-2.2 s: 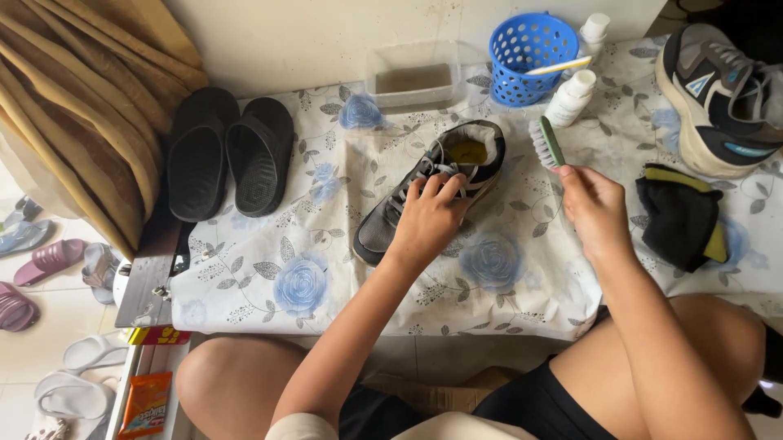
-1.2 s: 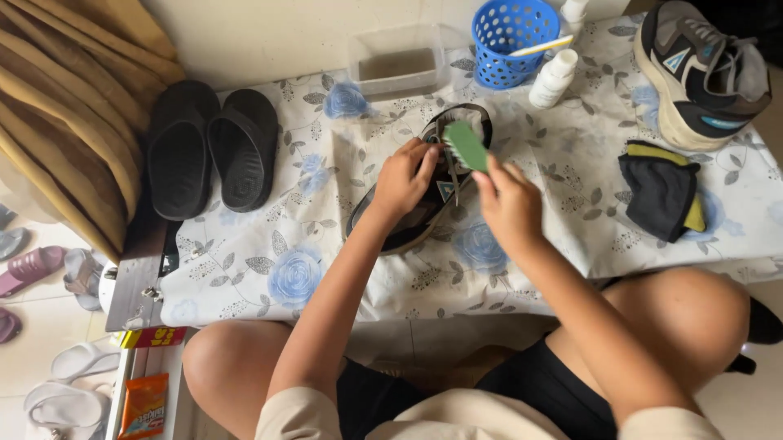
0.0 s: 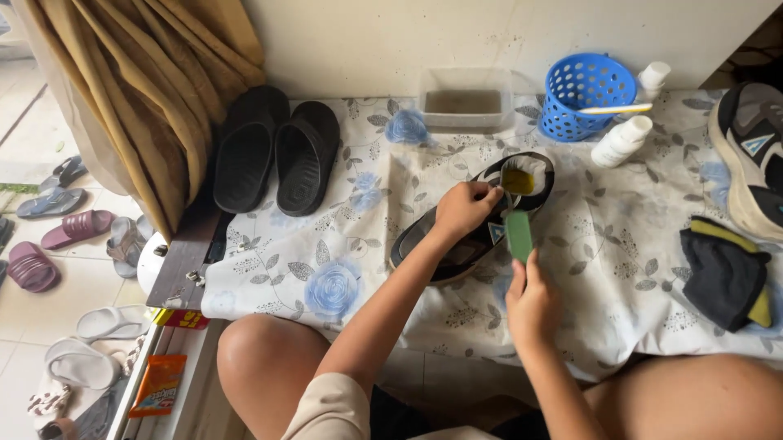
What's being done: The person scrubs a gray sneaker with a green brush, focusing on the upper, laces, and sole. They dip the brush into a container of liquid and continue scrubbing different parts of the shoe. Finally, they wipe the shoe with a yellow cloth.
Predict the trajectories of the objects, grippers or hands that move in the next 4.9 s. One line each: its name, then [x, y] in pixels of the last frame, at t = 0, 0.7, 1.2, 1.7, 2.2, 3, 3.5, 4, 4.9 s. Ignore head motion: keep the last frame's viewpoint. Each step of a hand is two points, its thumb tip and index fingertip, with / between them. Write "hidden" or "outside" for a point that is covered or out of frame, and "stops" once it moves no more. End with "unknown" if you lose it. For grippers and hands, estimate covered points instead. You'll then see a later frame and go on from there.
gray and black sneaker: [475, 222] [477, 218] [478, 216] [477, 218] [480, 219] [487, 209] [475, 209] stops
green scrub brush: [520, 238] [519, 220] [518, 216] [516, 251] [592, 208] [541, 232] [499, 208] [463, 249] [481, 222]
left hand: [501, 189]/[497, 205] [499, 185]/[500, 196] [496, 187]/[498, 194] [494, 189]/[496, 196] [496, 192]/[502, 187] [451, 212]/[449, 193] [452, 246]/[458, 252] [441, 243]/[450, 253] [441, 244]/[447, 252]
right hand: [516, 257]/[533, 244] [515, 242]/[532, 228] [516, 242]/[532, 224] [522, 273]/[533, 257] [602, 233]/[594, 223] [547, 255]/[557, 239] [497, 236]/[503, 211] [475, 259]/[478, 230] [487, 243]/[496, 219]

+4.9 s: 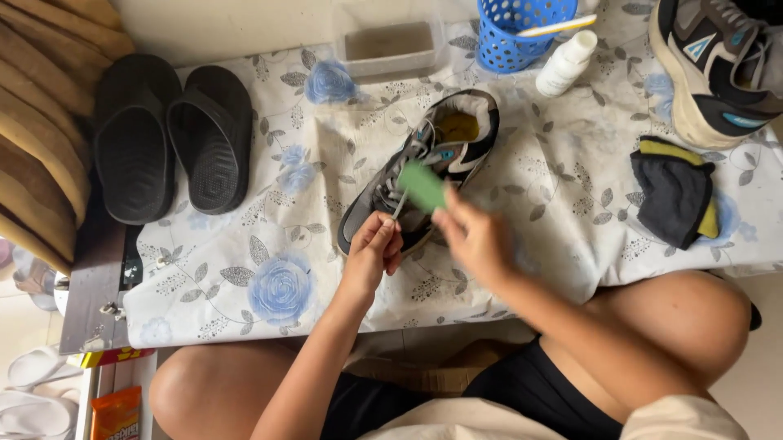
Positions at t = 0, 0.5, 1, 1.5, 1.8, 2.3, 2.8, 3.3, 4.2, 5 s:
green scrub brush: [427, 191] [442, 182] [427, 203] [465, 160] [447, 167] [428, 219] [533, 138] [536, 139] [510, 102] [390, 28]
left hand: [388, 221]/[396, 230] [389, 221]/[399, 231] [408, 232]/[413, 238] [414, 240]/[414, 234] [415, 237]/[416, 231] [415, 236]/[417, 229] [412, 189]/[413, 170] [430, 114]/[433, 113] [402, 88]/[390, 62] [379, 225]/[378, 215]
right hand: [438, 214]/[444, 185] [446, 215]/[451, 186] [446, 212]/[451, 182] [467, 194]/[472, 165] [450, 202]/[454, 176] [450, 217]/[455, 198] [540, 163]/[552, 137] [547, 165]/[560, 136] [530, 122]/[526, 114] [403, 32]/[405, 28]

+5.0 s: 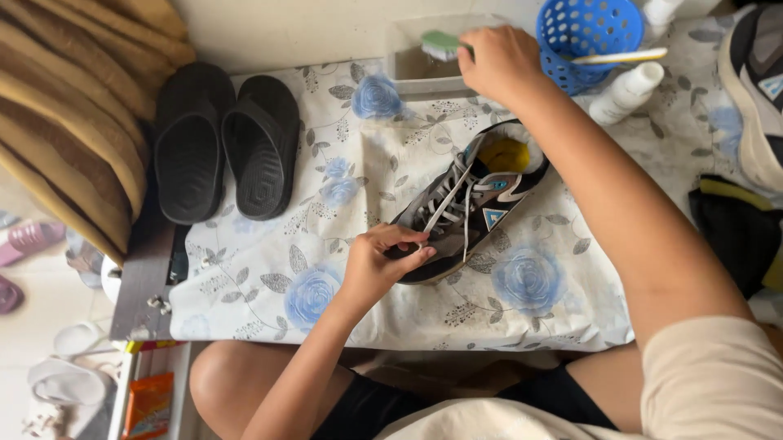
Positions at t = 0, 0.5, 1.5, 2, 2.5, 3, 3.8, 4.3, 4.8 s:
gray and black sneaker: [465, 202] [464, 200] [465, 195] [467, 192] [467, 191] [468, 181] stops
green scrub brush: [448, 46] [470, 176] [477, 187] [454, 224] [493, 183] [466, 204] [448, 200] [487, 162] [440, 222]
left hand: [430, 249]/[429, 237] [419, 251]/[416, 238] [415, 251]/[414, 259] [417, 256]/[418, 264] [425, 261]/[431, 258] stops
right hand: [462, 51]/[463, 46] [487, 199]/[490, 187] [479, 230]/[481, 204] [470, 246]/[466, 219] [503, 222]/[506, 201] [480, 232]/[478, 212] [467, 218]/[467, 191] [484, 203]/[486, 181] [460, 229]/[458, 202]

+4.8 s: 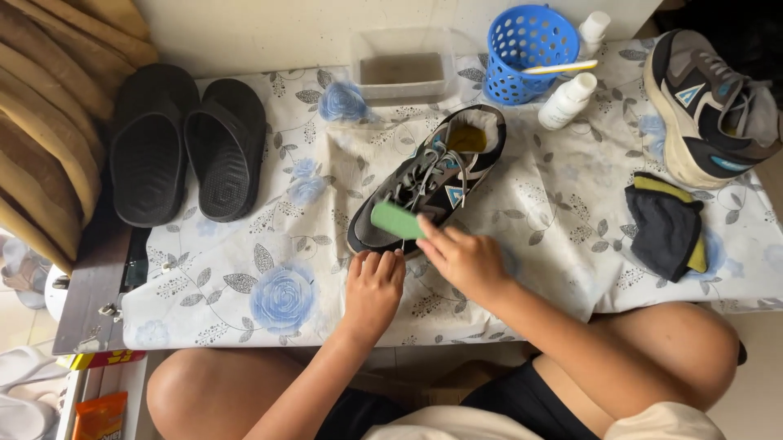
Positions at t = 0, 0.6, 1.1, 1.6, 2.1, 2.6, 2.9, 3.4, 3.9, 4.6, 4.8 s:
gray and black sneaker: [428, 182] [427, 186] [424, 190] [431, 193] [445, 181] [410, 153] [403, 157] [404, 155] [403, 157] [410, 196] [411, 197]
green scrub brush: [403, 222] [462, 158] [507, 147] [536, 136] [522, 149] [484, 169] [480, 174] [471, 179] [468, 160] [474, 156] [453, 95]
left hand: [395, 256]/[399, 255] [396, 259]/[397, 258] [358, 238]/[358, 241] [449, 219]/[447, 160] [459, 197]/[476, 196] [409, 175]/[412, 186] [438, 179]/[409, 183] [410, 189]/[406, 187] [397, 174]/[397, 172] [415, 216]/[417, 213] [417, 204]/[418, 202]
right hand: [422, 230]/[419, 203] [464, 192]/[468, 169] [532, 171]/[526, 160] [560, 163]/[544, 170] [535, 173]/[546, 160] [501, 191]/[514, 184] [494, 197]/[508, 189] [485, 206]/[499, 196] [469, 191]/[491, 177] [499, 184]/[493, 168] [473, 117]/[473, 101]

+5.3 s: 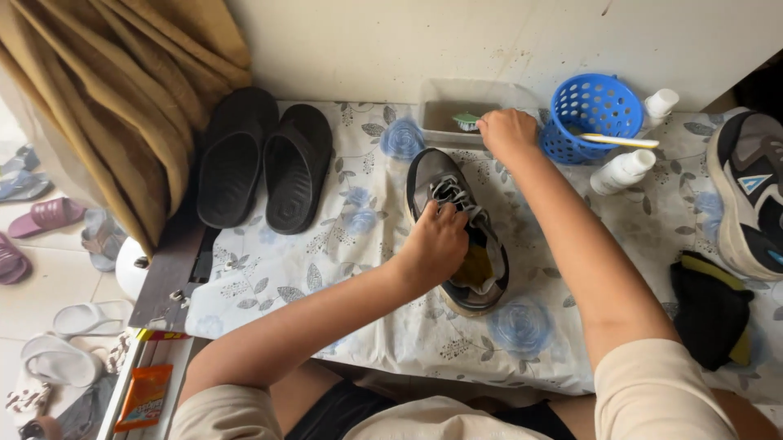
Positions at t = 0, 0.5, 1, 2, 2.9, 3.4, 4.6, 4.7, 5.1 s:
green scrub brush: [471, 122] [498, 117] [474, 256] hidden [468, 252] [481, 248] [472, 252] [466, 253] [470, 263]
left hand: [460, 259]/[450, 242] [394, 151]/[400, 159] [438, 239]/[436, 205] [435, 244]/[421, 244] [440, 246]/[434, 228] [451, 244]/[449, 239] [446, 254]/[445, 251] stops
right hand: [482, 123]/[486, 126] [510, 140]/[511, 131] [489, 269]/[483, 254] [457, 260]/[462, 271] [481, 272]/[483, 276] [491, 273]/[499, 269] [479, 259]/[483, 271] [480, 257]/[486, 267] [487, 270]/[494, 290]

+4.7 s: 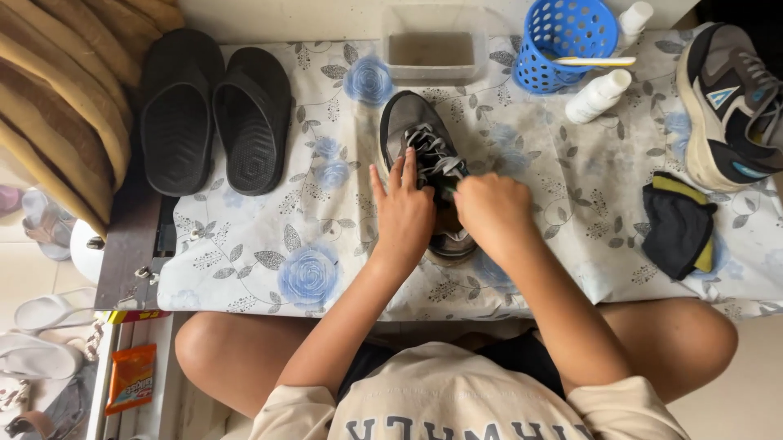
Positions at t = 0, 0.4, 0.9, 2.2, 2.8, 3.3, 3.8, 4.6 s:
green scrub brush: [449, 194] [456, 204] [448, 195] [440, 180] [452, 224] [436, 201] hidden hidden
left hand: [428, 200]/[427, 196] [426, 203]/[425, 199] [425, 204]/[424, 197] [429, 209]/[425, 205] [415, 206]/[408, 196] [415, 204]/[398, 190] [430, 222]/[385, 185] [420, 224]/[384, 184]
right hand: [464, 197]/[470, 207] [474, 208]/[482, 228] [461, 211]/[465, 218] [457, 198]/[450, 189] [467, 220]/[477, 233] [450, 213]/[453, 221] [433, 198]/[442, 207] [435, 195]/[439, 207]

